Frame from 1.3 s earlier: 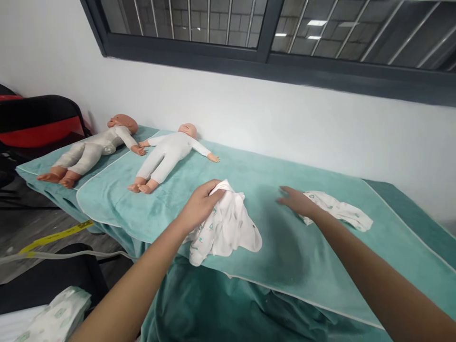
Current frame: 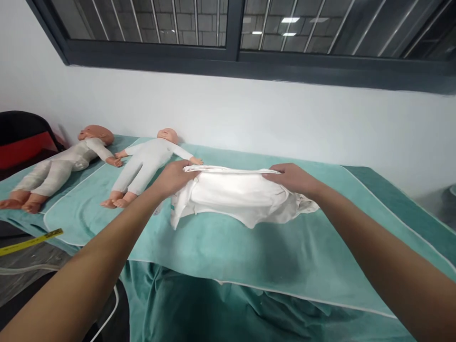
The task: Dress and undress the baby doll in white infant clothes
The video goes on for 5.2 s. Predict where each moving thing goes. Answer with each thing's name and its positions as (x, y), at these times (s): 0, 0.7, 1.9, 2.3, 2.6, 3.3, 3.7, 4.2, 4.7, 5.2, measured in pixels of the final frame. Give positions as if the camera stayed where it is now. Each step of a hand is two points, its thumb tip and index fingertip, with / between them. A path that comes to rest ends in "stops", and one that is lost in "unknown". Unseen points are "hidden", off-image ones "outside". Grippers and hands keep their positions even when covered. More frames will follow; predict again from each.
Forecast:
white printed baby shirt: (234, 196) (230, 191) (228, 189) (228, 187) (226, 187) stops
left hand: (202, 171)/(197, 174) (212, 170)/(214, 165) (220, 174)/(216, 167) (219, 173)/(215, 165) (218, 173)/(215, 165) (218, 174)/(215, 166) (220, 180)/(216, 172) (219, 192)/(216, 183) (218, 194)/(216, 186) (216, 196)/(214, 187)
right hand: (263, 175)/(269, 183) (246, 173)/(242, 169) (235, 176)/(238, 168) (243, 176)/(240, 166) (235, 174)/(233, 171) (228, 176)/(226, 170) (223, 184)/(227, 175) (222, 194)/(226, 184) unknown

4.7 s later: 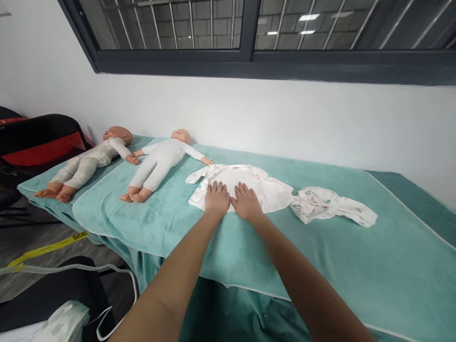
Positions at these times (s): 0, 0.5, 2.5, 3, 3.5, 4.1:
white printed baby shirt: (235, 188) (235, 188) (235, 188) (235, 188) (235, 188) (218, 191)
baby doll with white cloth body: (167, 155) (167, 155) (170, 156) (209, 152) (252, 185) (253, 190)
left hand: (228, 195)/(225, 186) (226, 196)/(224, 187) (160, 149)/(165, 152) (194, 144)/(200, 145) (248, 185)/(246, 182) (233, 201)/(234, 199)

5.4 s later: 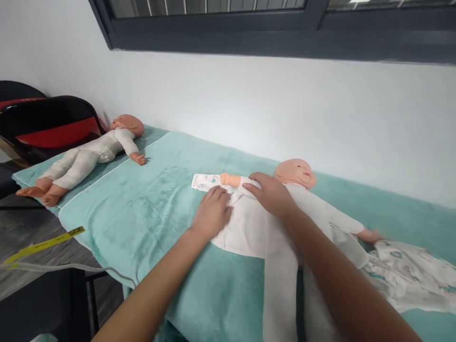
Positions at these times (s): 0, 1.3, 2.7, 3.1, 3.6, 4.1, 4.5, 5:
white printed baby shirt: (246, 223) (247, 224) (243, 220) (243, 212) (294, 237) (297, 238) (295, 237) (305, 243)
baby doll with white cloth body: (299, 223) (298, 225) (289, 220) (270, 214) (270, 216) (271, 216) (274, 217) (275, 218)
left hand: (230, 206)/(232, 198) (231, 193)/(231, 193) (242, 186)/(241, 191) (261, 183)/(258, 188) (242, 218)/(250, 198) (232, 202)/(238, 197) (235, 195)/(236, 197) (276, 184)/(272, 192)
right hand: (246, 186)/(247, 184) (246, 191)/(248, 191) (314, 212)/(305, 209) (293, 215)/(288, 199) (294, 214)/(287, 204) (297, 214)/(290, 205) stops

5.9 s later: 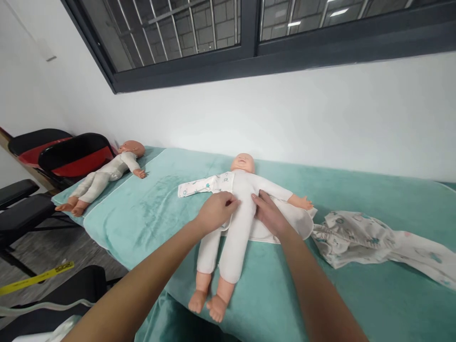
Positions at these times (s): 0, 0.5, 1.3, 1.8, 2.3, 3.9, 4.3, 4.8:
white printed baby shirt: (258, 217) (257, 220) (254, 214) (261, 210) (259, 211) (231, 200) (227, 199) (227, 189)
baby doll with white cloth body: (239, 201) (233, 197) (220, 193) (219, 193) (229, 199) (230, 209) (228, 209) (229, 199)
left hand: (238, 200)/(232, 209) (266, 187)/(272, 184) (248, 177)/(255, 177) (242, 179)/(252, 176) (262, 193)/(265, 183) (211, 192)/(215, 188) (207, 190)/(209, 193) (211, 190)/(215, 184)
right hand: (251, 195)/(250, 193) (250, 203)/(247, 191) (284, 197)/(284, 200) (309, 182)/(292, 188) (286, 188)/(277, 181) (262, 199)/(266, 213) (253, 204)/(261, 216) unknown

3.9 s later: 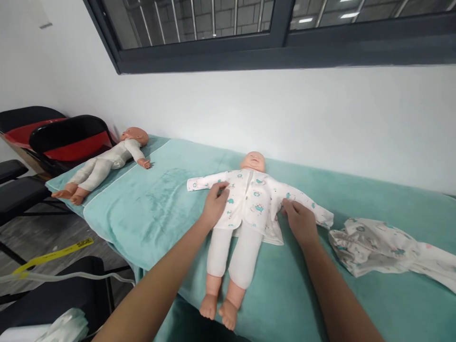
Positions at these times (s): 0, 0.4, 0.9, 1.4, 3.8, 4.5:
white printed baby shirt: (251, 200) (244, 199) (246, 188) (248, 183) (215, 194) (215, 194)
baby doll with white cloth body: (247, 209) (244, 208) (246, 199) (249, 191) (244, 204) (244, 204)
white printed baby pants: (392, 250) (392, 250) (392, 250) (392, 250) (291, 244) (259, 222)
left hand: (227, 190)/(231, 185) (220, 187)/(222, 190) (227, 187)/(228, 181) (230, 185)/(228, 180) (220, 196)/(221, 201) (236, 214)/(239, 198)
right hand: (282, 201)/(283, 216) (270, 205)/(276, 218) unknown

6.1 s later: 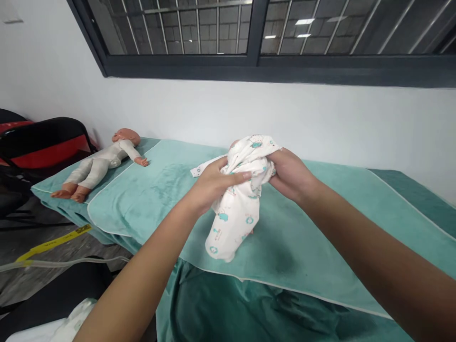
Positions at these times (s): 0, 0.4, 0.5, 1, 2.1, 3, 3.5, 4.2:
white printed baby pants: (239, 190) (234, 197) (244, 204) (232, 205) (244, 237) (245, 209) (243, 212) (238, 207)
left hand: (253, 174)/(249, 165) (243, 177)/(244, 168) (246, 200)/(250, 185) (234, 174)/(234, 171) (256, 226)/(259, 220) (252, 192)/(254, 188) (245, 200)/(251, 190) (236, 185)/(232, 181)
right hand: (253, 150)/(245, 152) (244, 179)/(237, 183) (249, 164)/(240, 171) (234, 202)/(231, 204) (258, 222)/(253, 214) (264, 204)/(259, 197) (262, 210)/(259, 199) (264, 196)/(261, 192)

